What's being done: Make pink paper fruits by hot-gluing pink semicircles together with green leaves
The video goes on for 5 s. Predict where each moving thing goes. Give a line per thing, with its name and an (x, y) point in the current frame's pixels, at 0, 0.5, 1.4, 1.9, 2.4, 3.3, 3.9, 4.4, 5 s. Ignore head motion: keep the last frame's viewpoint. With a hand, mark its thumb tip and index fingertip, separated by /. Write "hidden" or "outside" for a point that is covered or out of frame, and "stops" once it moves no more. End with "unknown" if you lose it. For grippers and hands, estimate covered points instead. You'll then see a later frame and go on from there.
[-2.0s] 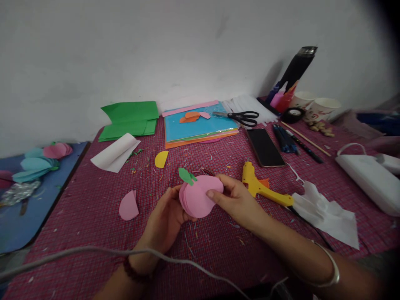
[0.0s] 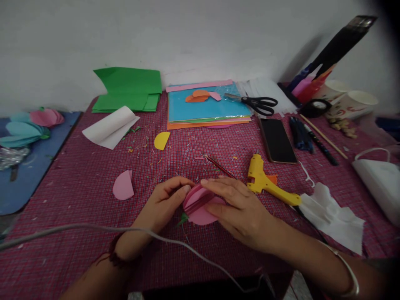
pink paper fruit with green leaf: (201, 205) (198, 200) (205, 200) (210, 187) (212, 190) (208, 193) (208, 189) (207, 184) (202, 191)
left hand: (193, 186)/(197, 190) (187, 178)/(192, 187) (186, 177)/(196, 182) (183, 186)/(184, 187) (196, 205)/(200, 207) (199, 199)/(200, 205) (220, 204)/(214, 199) (211, 201)/(210, 195) (209, 198)/(200, 198)
right hand: (216, 208)/(209, 212) (215, 209)/(207, 212) (213, 192)/(214, 195) (219, 180)/(220, 170) (219, 185)/(220, 169) (216, 188)/(214, 184) (215, 189)/(213, 184) (215, 189)/(214, 181) (210, 203)/(209, 197)

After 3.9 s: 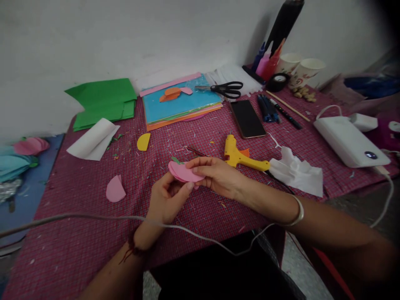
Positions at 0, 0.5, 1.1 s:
left hand: (195, 182)/(192, 180) (189, 182)/(188, 178) (186, 180)/(180, 182)
right hand: (191, 171)/(188, 168) (191, 171)/(189, 165) (185, 182)/(186, 179)

